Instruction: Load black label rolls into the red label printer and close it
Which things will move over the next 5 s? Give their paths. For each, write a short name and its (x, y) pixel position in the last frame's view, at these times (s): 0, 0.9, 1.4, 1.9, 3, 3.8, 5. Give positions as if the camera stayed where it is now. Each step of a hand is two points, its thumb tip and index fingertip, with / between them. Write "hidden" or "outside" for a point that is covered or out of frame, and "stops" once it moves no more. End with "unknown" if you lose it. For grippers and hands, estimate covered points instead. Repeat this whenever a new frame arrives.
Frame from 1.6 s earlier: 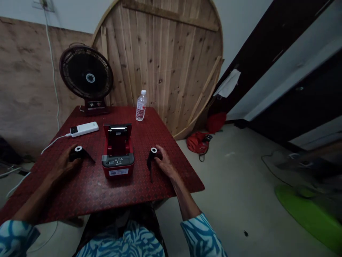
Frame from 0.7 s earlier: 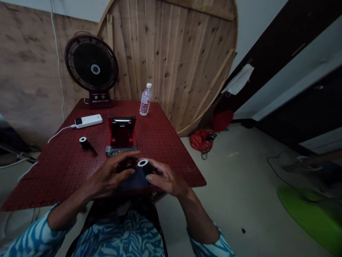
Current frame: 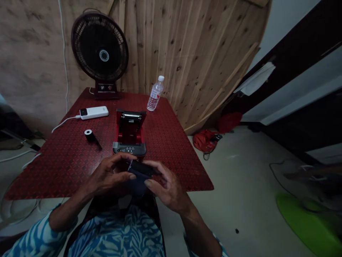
black label roll with white core: (140, 169) (143, 169) (125, 154) (128, 134) hidden hidden hidden
left hand: (133, 175)/(135, 160) (135, 177)/(139, 164) (127, 162)/(129, 147) (127, 137)/(131, 135) (130, 148)/(130, 150) (121, 152)/(121, 139) (114, 145)/(117, 131)
right hand: (148, 179)/(142, 164) (150, 177)/(147, 158) (163, 167)/(159, 152) (170, 159)/(165, 155) (164, 153)/(161, 148) (149, 141)/(141, 140) (156, 143)/(151, 140)

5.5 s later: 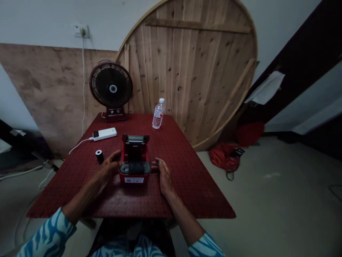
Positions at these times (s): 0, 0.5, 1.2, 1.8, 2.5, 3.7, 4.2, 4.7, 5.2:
black label roll with white core: (135, 158) (136, 156) (138, 152) (155, 163) (170, 160) stops
black label roll with white core: (99, 156) (99, 156) (99, 156) (99, 156) (99, 156) (133, 152) (134, 152) stops
right hand: (160, 161)/(155, 159) (160, 160)/(154, 158) (158, 161)/(154, 158) (159, 167)/(156, 155) (170, 159)/(172, 156) (174, 160)/(174, 153) (173, 160)/(172, 154) stops

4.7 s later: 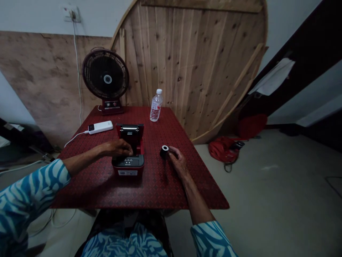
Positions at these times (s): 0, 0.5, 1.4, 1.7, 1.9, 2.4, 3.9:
black label roll with white core: (130, 146) (131, 146) (124, 140) (130, 146) (131, 147) (130, 146) (132, 148)
left hand: (132, 154)/(131, 157) (128, 152)/(133, 149) (118, 140)/(125, 132) (125, 148)/(132, 138) (128, 148)/(133, 140) (129, 148)/(134, 147) (131, 148)/(136, 146)
right hand: (169, 153)/(168, 147) (169, 153)/(167, 148) (184, 147)/(184, 142) (142, 166)/(143, 147) (138, 165)/(134, 157) (154, 160)/(151, 155) (188, 189)/(185, 182)

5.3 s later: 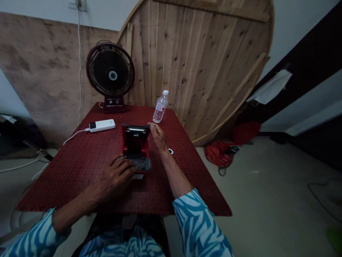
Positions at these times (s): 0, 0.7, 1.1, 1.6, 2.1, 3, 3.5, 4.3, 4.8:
black label roll with white core: hidden hidden hidden hidden (133, 155) (132, 148) (131, 144) (93, 146) (93, 148)
left hand: (133, 175)/(138, 171) (127, 170)/(131, 160) (124, 166)/(126, 154) (119, 158)/(122, 145) (119, 161)/(123, 145) (133, 151)/(133, 152) (126, 149)/(133, 138) (97, 148)/(96, 142) (99, 153)/(98, 141)
right hand: (151, 124)/(146, 124) (153, 155)/(145, 154) (153, 158)/(145, 155) (155, 158)/(150, 153) (154, 158)/(149, 154) (153, 158)/(147, 155) (152, 160)/(147, 155) stops

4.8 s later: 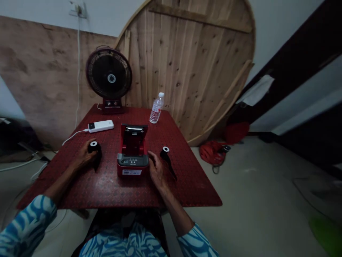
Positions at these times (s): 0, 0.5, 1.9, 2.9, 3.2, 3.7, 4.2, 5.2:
black label roll with white core: (165, 152) (167, 151) (133, 147) (133, 148) hidden hidden hidden hidden
left hand: (101, 151)/(99, 140) (93, 148)/(88, 135) (131, 150)/(138, 143) (134, 151)/(137, 151) (133, 157)/(135, 148) (133, 163)/(135, 163) (127, 164)/(131, 156) (120, 155)/(119, 143)
right hand: (150, 159)/(147, 152) (164, 149)/(164, 143) (165, 170)/(162, 165) (164, 172)/(159, 169) (164, 171)/(159, 168) (159, 144)/(156, 138) (153, 147)/(146, 149) (154, 153)/(149, 149)

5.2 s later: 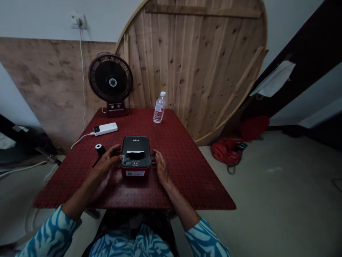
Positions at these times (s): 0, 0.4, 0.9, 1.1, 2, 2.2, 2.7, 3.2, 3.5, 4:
black label roll with white core: hidden hidden hidden hidden (137, 148) (107, 133) (112, 143) stops
black label roll with white core: (99, 149) (99, 149) (99, 149) (99, 149) (99, 149) (99, 149) (99, 149) (94, 150) (87, 151) (137, 146)
left hand: (121, 157)/(121, 145) (122, 159)/(126, 145) (122, 155)/(124, 143) (129, 148)/(135, 145) (133, 151)/(142, 144) (111, 138)/(112, 130) (113, 144)/(113, 138) (100, 155)/(100, 146) (97, 154)/(96, 149) (135, 151)/(140, 145)
right hand: (156, 154)/(151, 150) (155, 155)/(150, 152) (155, 155)/(150, 152) (155, 155)/(149, 152) (153, 157)/(149, 153) stops

